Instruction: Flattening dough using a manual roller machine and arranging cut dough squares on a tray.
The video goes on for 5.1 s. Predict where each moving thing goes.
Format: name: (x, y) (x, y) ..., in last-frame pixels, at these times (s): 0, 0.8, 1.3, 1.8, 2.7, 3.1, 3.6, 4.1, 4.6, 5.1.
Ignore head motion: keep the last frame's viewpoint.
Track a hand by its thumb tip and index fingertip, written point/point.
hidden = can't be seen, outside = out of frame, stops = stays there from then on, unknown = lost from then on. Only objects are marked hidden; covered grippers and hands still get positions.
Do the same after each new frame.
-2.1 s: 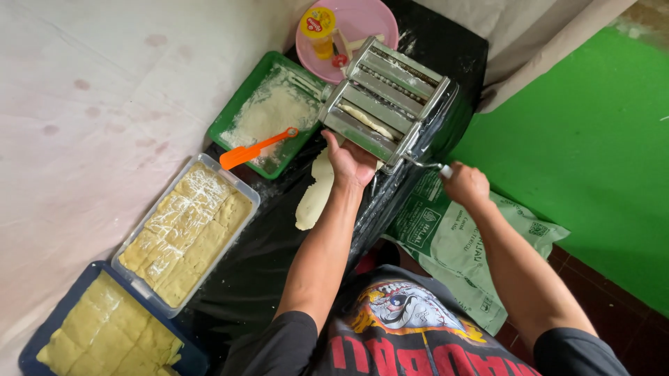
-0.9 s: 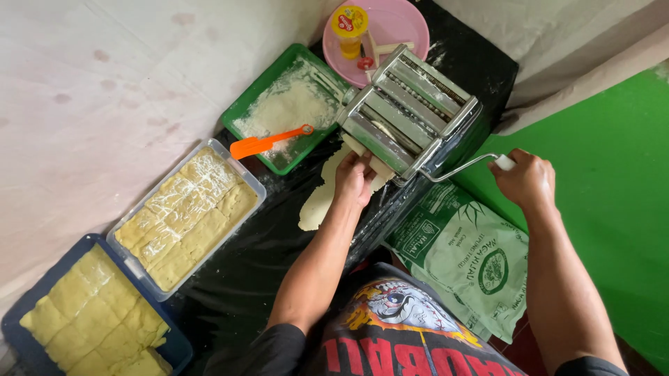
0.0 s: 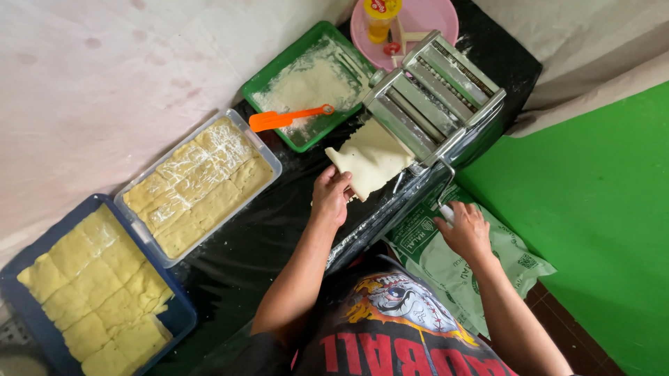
pale dough sheet: (370, 159) (332, 201) (325, 201) (328, 192) (329, 198) (302, 223) (309, 214) (312, 222) (315, 221) (307, 217)
metal crank handle with white grip: (444, 191) (428, 193) stops
left hand: (350, 173)/(350, 162) (287, 237)/(288, 227) (286, 239)/(268, 226) (298, 221)/(273, 201) (349, 155)/(351, 153) (310, 186)/(309, 188) (292, 209)/(291, 209) (309, 207)/(311, 191) (315, 205)/(311, 183) (311, 179)/(319, 180)
right hand: (435, 222)/(447, 210) (395, 206)/(396, 196) (361, 166)/(361, 135) (358, 162)/(359, 128) (367, 182)/(375, 173) (342, 209)/(344, 202) (318, 234)/(317, 229) (321, 206)/(319, 184) (320, 200)/(326, 172) (332, 207)/(343, 196)

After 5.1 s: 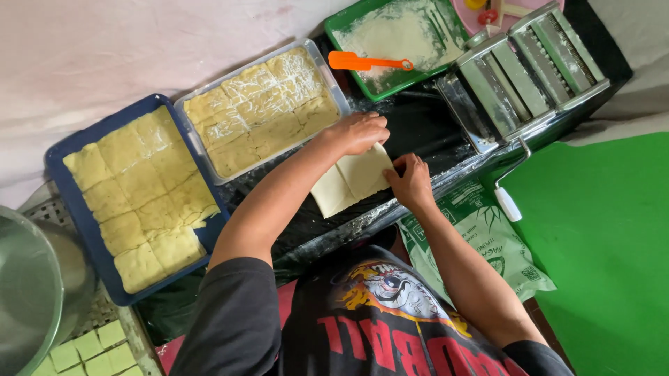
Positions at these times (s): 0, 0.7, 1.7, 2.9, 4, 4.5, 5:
pale dough sheet: (353, 176) (337, 175) (324, 190) (430, 172) (519, 82) (523, 84) (517, 79)
metal crank handle with white grip: (506, 175) (506, 175) (506, 175) (506, 175) (473, 197) (532, 197) (551, 165)
left hand: (368, 139)/(375, 142) (314, 175)/(319, 178) (311, 200)/(305, 177) (416, 170)/(425, 160) (505, 82)/(518, 70) (510, 84)/(521, 67) (529, 62)/(550, 34)
right hand: (384, 172)/(397, 165) (335, 209)/(335, 198) (340, 178)/(346, 154) (467, 196)/(460, 181) (450, 224)/(461, 233) (511, 228)/(526, 234) (575, 170)/(585, 176)

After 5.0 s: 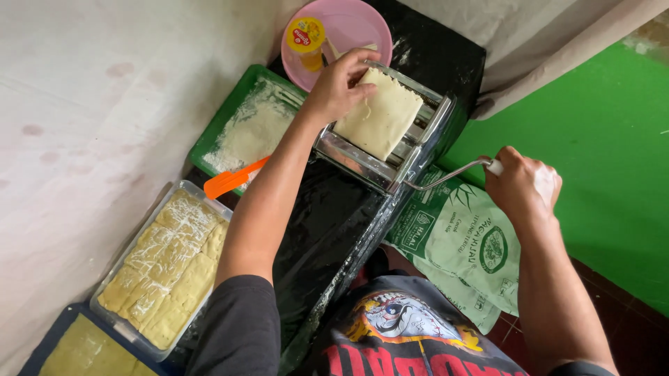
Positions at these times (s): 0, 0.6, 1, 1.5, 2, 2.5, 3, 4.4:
pale dough sheet: (379, 114) (391, 99) (393, 101) (395, 99) (398, 96) (392, 96) (366, 134) (356, 136)
metal crank handle with white grip: (458, 171) (431, 171) (430, 196) (467, 161) (465, 148) (437, 171) (450, 161) (435, 159)
left hand: (379, 98)/(384, 68) (339, 146)/(360, 141) (343, 134)/(362, 134) (360, 136)/(363, 130) (356, 139)/(359, 130) (333, 139)/(354, 132) (326, 139)/(350, 132) (308, 151)/(333, 143)
right hand: (488, 164)/(501, 165) (438, 182)/(449, 184) (427, 225)/(437, 232) (487, 165)/(504, 172) (491, 135)/(496, 137) (441, 195)/(444, 198) (460, 186)/(473, 189) (437, 191)/(445, 194)

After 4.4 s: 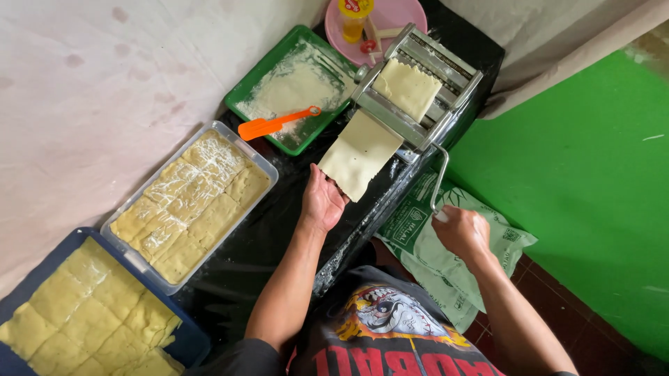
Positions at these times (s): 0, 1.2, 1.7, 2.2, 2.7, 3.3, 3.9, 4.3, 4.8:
pale dough sheet: (362, 153) (357, 167) (353, 186) (348, 178) (351, 190) (347, 201) (336, 214) (332, 224) (331, 228)
metal crank handle with white grip: (438, 185) (451, 170) (448, 206) (507, 153) (472, 174) (465, 202) (516, 164) (478, 176) (465, 204)
left hand: (311, 164)/(337, 156) (294, 191)/(322, 179) (292, 214)/(321, 202) (276, 215)/(306, 204) (271, 230)/(300, 218) (270, 246)/(300, 234) (235, 273)/(267, 258) (226, 292)/(249, 290) (229, 300)/(264, 284)
right hand: (435, 218)/(443, 221) (452, 188)/(459, 188) (454, 230)/(467, 234) (567, 157)/(568, 160) (486, 181)/(490, 180) (468, 236)/(480, 241) (565, 156)/(572, 162) (491, 186)/(497, 186) (461, 238)/(475, 244)

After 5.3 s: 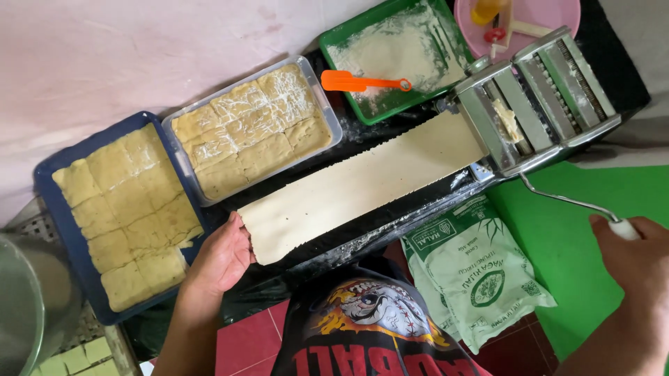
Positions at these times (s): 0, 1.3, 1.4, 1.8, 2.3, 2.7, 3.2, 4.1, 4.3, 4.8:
pale dough sheet: (361, 186) (329, 193) (323, 197) (327, 204) (328, 198) (331, 198) (335, 193) (352, 206) (367, 200) (357, 181)
metal crank handle with white grip: (573, 201) (499, 187) (496, 195) (497, 224) (536, 198) (581, 192) stops
left hand: (233, 214)/(261, 215) (450, 131)/(456, 111) (451, 131)/(453, 119) (450, 138)/(456, 125) (437, 130)/(437, 147) (418, 167)/(415, 164) (395, 166)/(403, 157) (385, 168)/(387, 166) (409, 158)/(408, 161) (456, 120)/(448, 135)
right hand: (598, 221)/(608, 236) (489, 204)/(494, 208) (481, 215)/(485, 218) (464, 264)/(475, 264) (553, 204)/(566, 204) (519, 225)/(524, 218) (436, 215)/(438, 207) (379, 211)/(400, 170) (408, 193)/(417, 156) (463, 151)/(460, 133)

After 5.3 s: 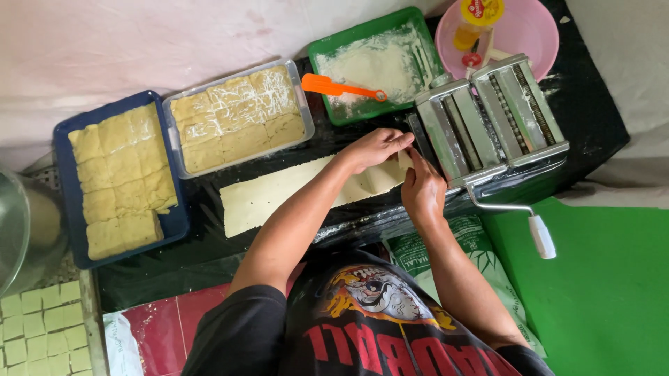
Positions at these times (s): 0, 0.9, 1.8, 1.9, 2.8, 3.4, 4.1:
pale dough sheet: (303, 185) (308, 186) (314, 177) (314, 177) (295, 201) stops
orange plastic spatula: (340, 89) (340, 89) (335, 82) (334, 82) (374, 192) (355, 172) (354, 169)
left hand: (412, 137)/(405, 154) (382, 148)/(384, 146) (331, 210)/(329, 197) (313, 213)/(310, 202) (354, 207)/(339, 159) (358, 210)/(344, 156) (359, 209)/(344, 155)
right hand: (411, 169)/(412, 147) (389, 161)/(395, 155) (354, 94)/(347, 80) (354, 91)/(346, 80) (381, 186)/(373, 194) (361, 176)/(371, 176) (359, 173)/(369, 174)

